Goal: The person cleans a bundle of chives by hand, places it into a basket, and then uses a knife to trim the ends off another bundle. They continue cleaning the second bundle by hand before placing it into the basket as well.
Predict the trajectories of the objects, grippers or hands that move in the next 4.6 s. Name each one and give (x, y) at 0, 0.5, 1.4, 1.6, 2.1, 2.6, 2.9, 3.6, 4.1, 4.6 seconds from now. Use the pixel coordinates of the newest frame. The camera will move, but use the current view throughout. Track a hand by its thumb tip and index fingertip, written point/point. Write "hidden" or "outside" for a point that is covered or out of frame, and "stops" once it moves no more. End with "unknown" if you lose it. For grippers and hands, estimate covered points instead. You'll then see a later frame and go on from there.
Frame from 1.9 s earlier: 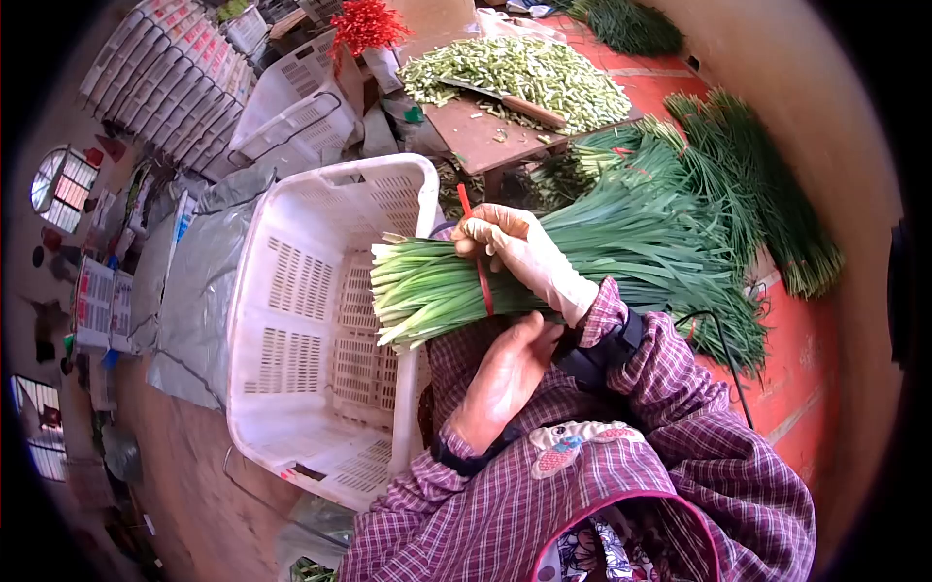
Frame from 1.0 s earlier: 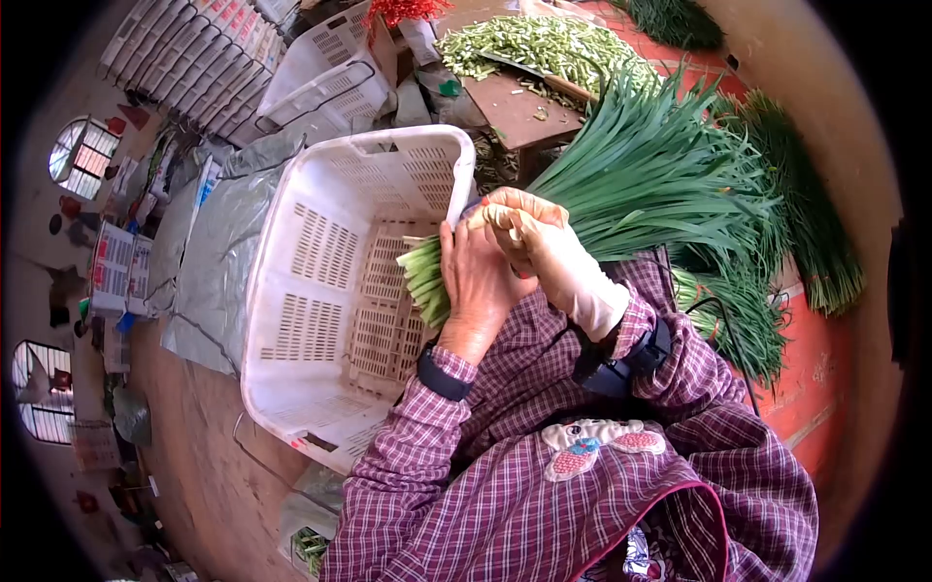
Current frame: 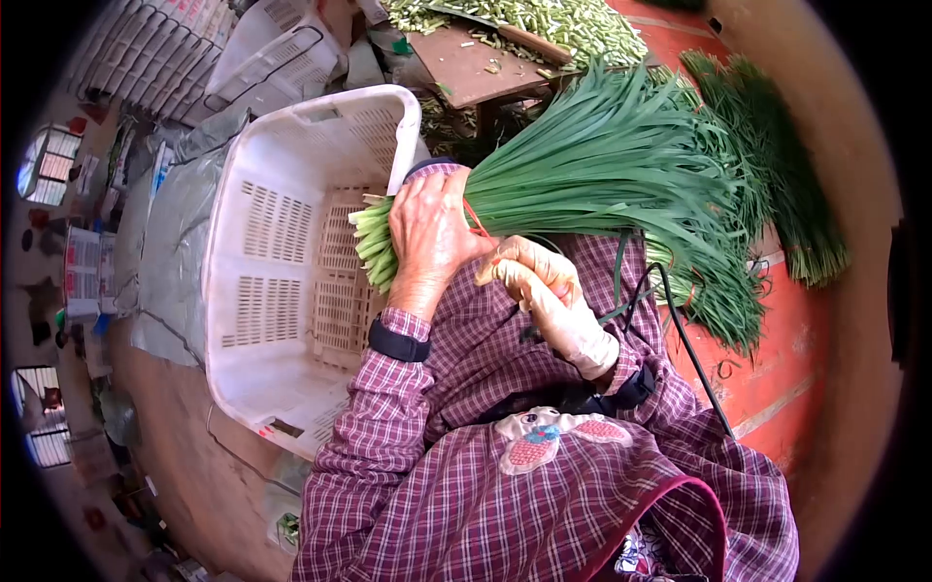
chive bundle with red tie: (532, 186) (538, 154) (537, 249) (544, 179) (533, 155) (362, 187) (356, 200) (381, 202) stops
left hand: (494, 229)/(464, 169) (506, 239)/(487, 189) (432, 248)/(428, 191) (469, 236)/(442, 137) (513, 236)/(490, 144) (328, 255)/(345, 210) (318, 278)/(331, 234) (343, 283)/(355, 238) (346, 282)/(357, 236) (336, 288)/(348, 236)
right hand: (498, 264)/(483, 277) (426, 220)/(424, 195) (402, 257)/(378, 277) (564, 271)/(541, 292) (562, 165)/(530, 150) (412, 217)/(398, 220) (543, 200)/(530, 200) (571, 203)/(573, 182) (562, 220)/(566, 215) (669, 153)/(642, 145)

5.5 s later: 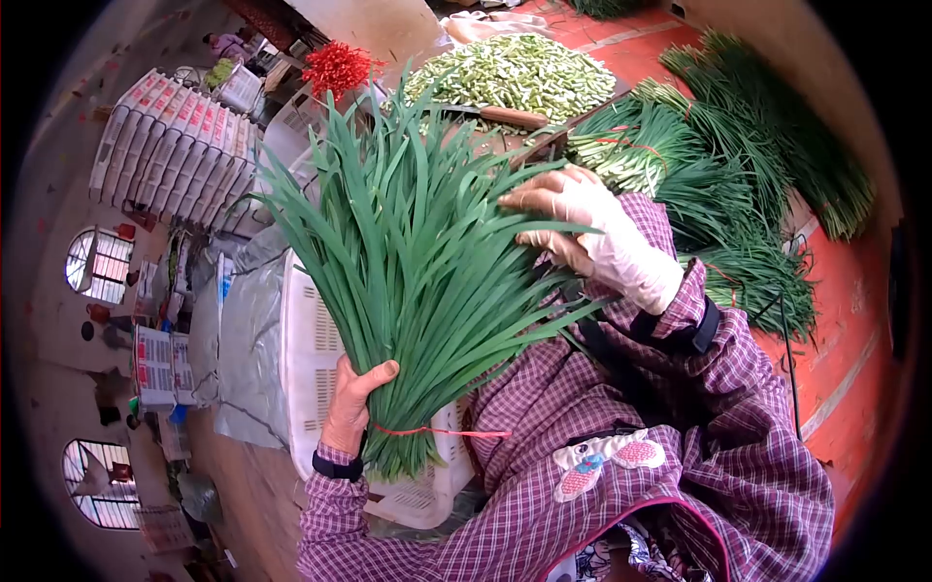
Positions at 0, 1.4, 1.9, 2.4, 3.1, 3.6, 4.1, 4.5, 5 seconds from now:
chive bundle with red tie: (408, 298) (299, 338) (397, 353) hidden hidden hidden hidden hidden hidden
chive bundle with red tie: (629, 138) (629, 138) (629, 138) (629, 138) (656, 140) (666, 128) (560, 78) (285, 92) (434, 201)
left hand: (391, 360)/(394, 335) (280, 340)/(287, 331) (389, 368)/(386, 366) (452, 371)/(448, 372) (364, 230)/(353, 222) (506, 180)/(494, 147) (612, 114)/(589, 66) (260, 4)/outside (445, 158)/(407, 112)
right hand: (523, 240)/(514, 205) (622, 150)/(613, 128) (715, 192)/(710, 180) (759, 277)/(757, 266) (658, 189)/(623, 143) (670, 154)/(650, 112) (600, 2)/outside outside (504, 102)/(512, 104)

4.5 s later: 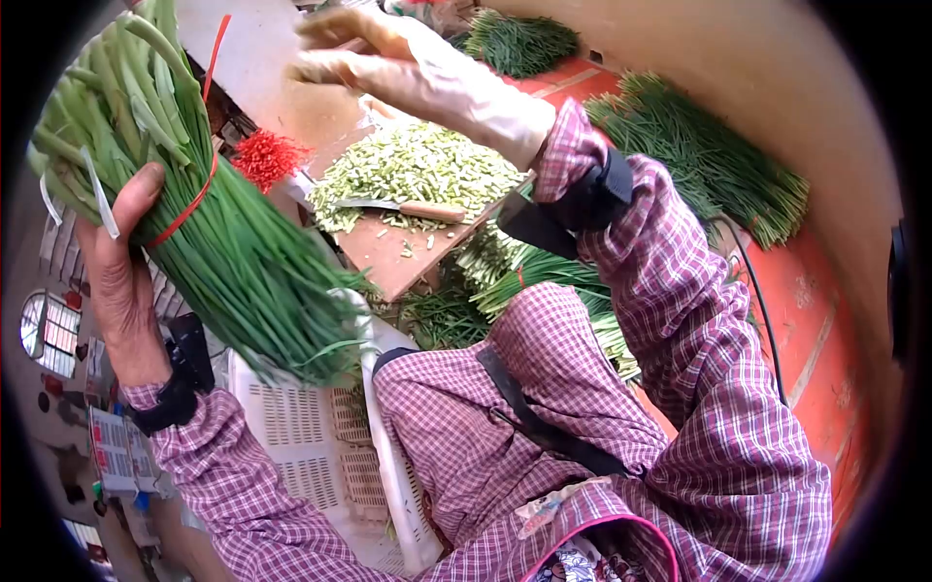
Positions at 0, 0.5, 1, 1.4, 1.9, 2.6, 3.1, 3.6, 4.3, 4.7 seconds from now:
chive bundle with red tie: (204, 226) (361, 301) (341, 294) (337, 296) (328, 299) (334, 298) (334, 300) (337, 296) (338, 294) (359, 304)
knife with wooden handle: (399, 207) (399, 194) (438, 149) (444, 223) (442, 236) (446, 230) (444, 229) (443, 224) (440, 223) (413, 212)
left hand: (158, 167)/(129, 121) (365, 267)/(325, 222) (414, 246)/(367, 191) (414, 245)/(378, 212) (416, 253)/(378, 209) (415, 248)/(380, 212) (418, 248)/(382, 212) (417, 246)/(386, 214) (401, 242)/(370, 211) (384, 239)/(358, 215)
right hand: (321, 90)/(329, 57) (418, 202)/(427, 201) (456, 177)/(456, 166) (475, 255)/(478, 231) (468, 261)/(473, 252) (475, 252)/(481, 239) (473, 248)/(487, 239) (465, 238)/(468, 239) (458, 231)/(464, 227) (410, 201)/(418, 186)

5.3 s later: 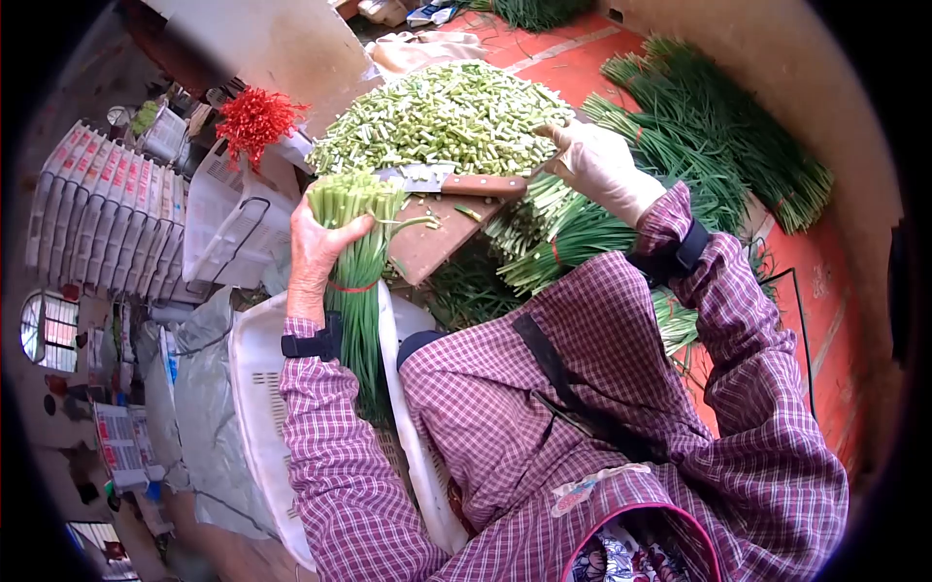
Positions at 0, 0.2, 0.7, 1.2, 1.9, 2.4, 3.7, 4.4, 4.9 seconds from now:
chive bundle with red tie: (357, 284) (345, 317) (315, 375) (342, 389) (416, 412) (426, 408) (429, 397) stops
left hand: (368, 215)/(345, 179) (351, 279)/(323, 206) (485, 567)/(494, 536) (314, 441)/(287, 395) (373, 458)/(361, 432) (407, 452)/(394, 425) (404, 445)/(393, 415) (408, 450)/(406, 423) (436, 457)/(425, 431)
right hand: (541, 148)/(536, 136) (485, 225)/(478, 265) (372, 386)/(347, 367) (388, 434)/(362, 380) (582, 254)/(568, 240) (587, 385)/(567, 360) (586, 149)/(529, 162) (394, 297)/(386, 276) (433, 198)/(416, 199)

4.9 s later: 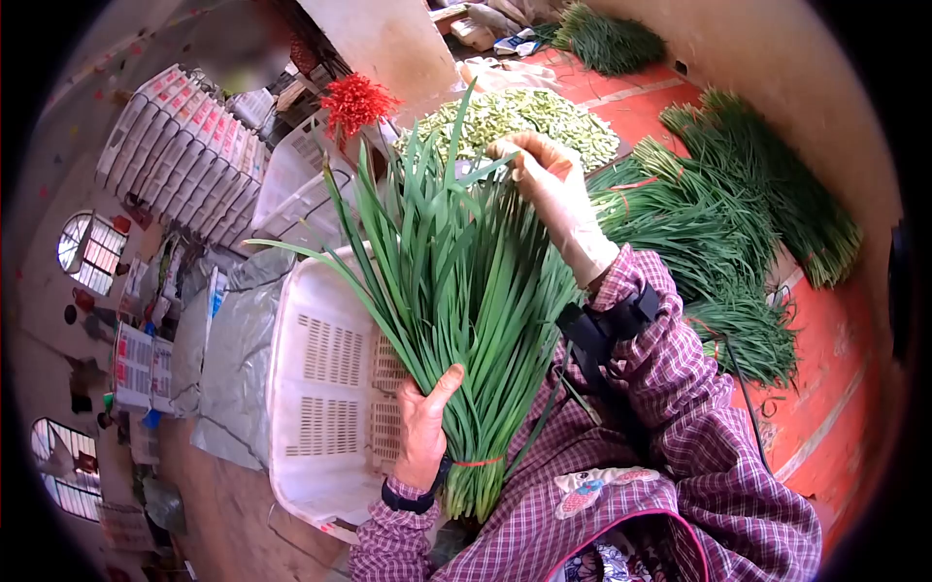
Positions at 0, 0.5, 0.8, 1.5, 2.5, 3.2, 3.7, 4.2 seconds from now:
chive bundle with red tie: (466, 313) (468, 321) (469, 318) (470, 316) (480, 322) (490, 323) (511, 328) (519, 318)
left hand: (457, 368)/(453, 348) (471, 372)/(463, 354) (472, 375)/(461, 354) (472, 374)/(458, 351) (473, 371)/(461, 349) (481, 366)/(467, 340) (502, 363)/(484, 347) (502, 361)/(489, 348)
right hand: (499, 149)/(488, 153) (442, 125)/(432, 124) (444, 143)/(433, 141) (475, 173)/(451, 149) (433, 194)/(442, 184) (447, 189)/(446, 159) (482, 210)/(478, 191) (569, 103)/(569, 109)

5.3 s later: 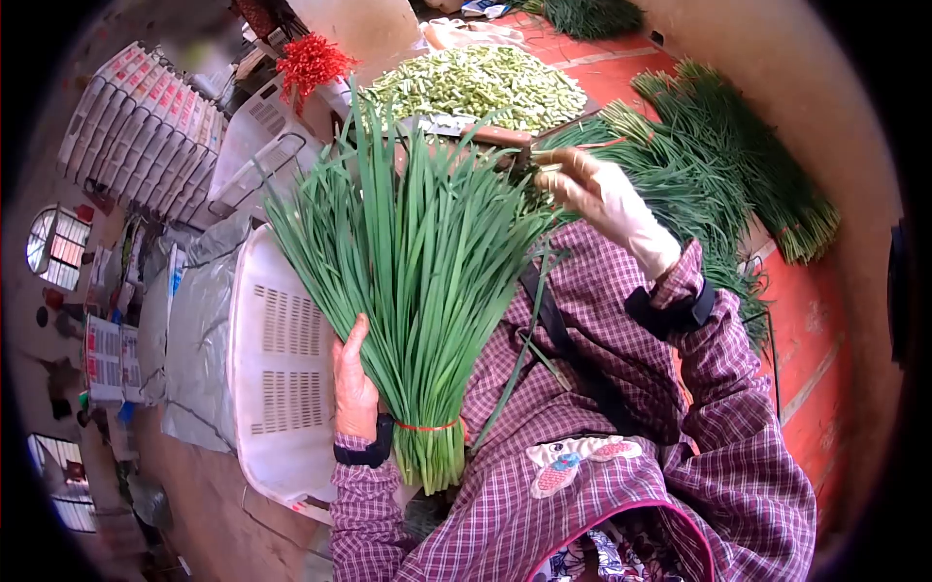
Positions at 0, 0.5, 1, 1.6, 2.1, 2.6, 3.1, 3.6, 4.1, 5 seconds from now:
left hand: (359, 316)/(360, 300) (423, 326)/(361, 280) (385, 326)/(369, 302) (392, 326)/(377, 304) stops
right hand: (541, 179)/(539, 161) (453, 268)/(463, 245) (558, 197)/(573, 180) (403, 184)/(409, 177) (448, 219)/(450, 197) (473, 237)/(470, 227) (446, 233)/(442, 222) (439, 246)/(436, 231) (438, 249)/(428, 222) (435, 225)/(434, 217)

